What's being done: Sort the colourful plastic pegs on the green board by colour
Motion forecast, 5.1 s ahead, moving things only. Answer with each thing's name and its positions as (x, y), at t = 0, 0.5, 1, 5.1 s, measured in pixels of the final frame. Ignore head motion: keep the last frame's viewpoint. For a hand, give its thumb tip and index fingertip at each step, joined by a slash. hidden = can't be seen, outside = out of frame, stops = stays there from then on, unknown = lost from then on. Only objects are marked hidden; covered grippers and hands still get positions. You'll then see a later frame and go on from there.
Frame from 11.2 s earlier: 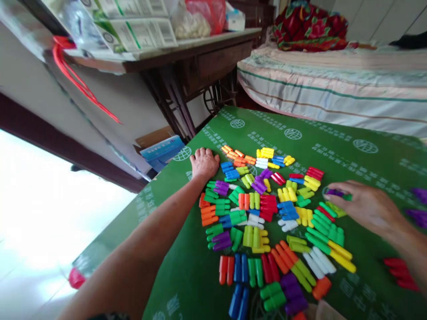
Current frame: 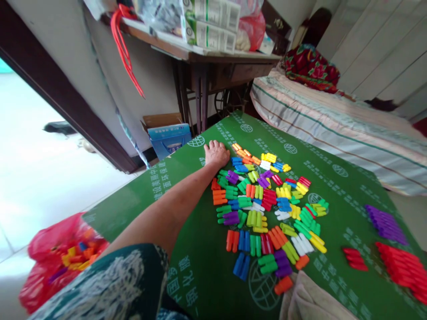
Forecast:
purple peg block: (232, 178) (232, 178) (232, 178) (336, 210)

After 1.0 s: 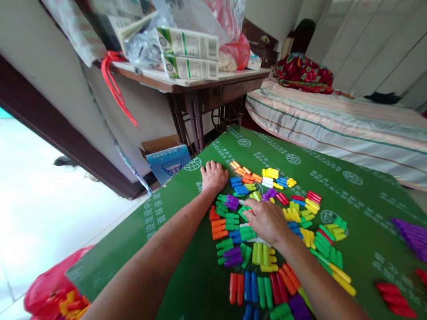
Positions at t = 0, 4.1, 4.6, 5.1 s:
purple peg block: (232, 203) (361, 230) stops
right hand: (246, 212)/(246, 209) (360, 238)/(357, 233) (363, 239)/(354, 231) (368, 241)/(357, 229)

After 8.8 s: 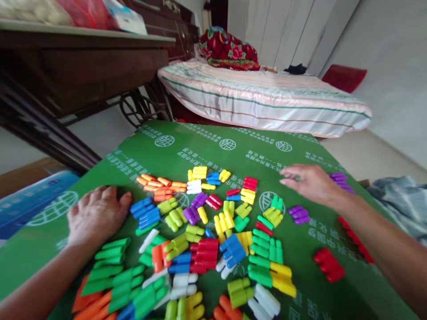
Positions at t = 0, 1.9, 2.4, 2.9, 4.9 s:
purple peg block: (199, 201) (338, 187) (338, 188) hidden hidden
purple peg block: (191, 214) (191, 214) (191, 214) (191, 214) (343, 190)
right hand: (285, 181)/(280, 176) (346, 184)/(346, 169) (341, 183)/(346, 170) (331, 175)/(333, 169) (346, 186)/(358, 172)

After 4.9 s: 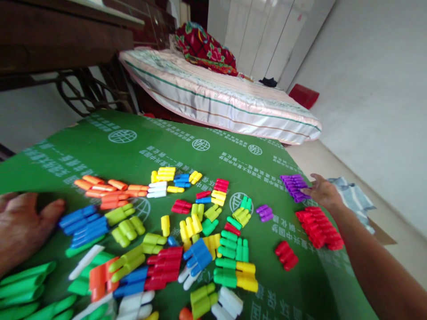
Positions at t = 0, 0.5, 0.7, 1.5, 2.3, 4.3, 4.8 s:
purple peg block: hidden hidden hidden outside hidden (288, 179) (288, 179)
right hand: (302, 188)/(311, 176) (309, 180)/(317, 173) (297, 186)/(298, 180) unknown

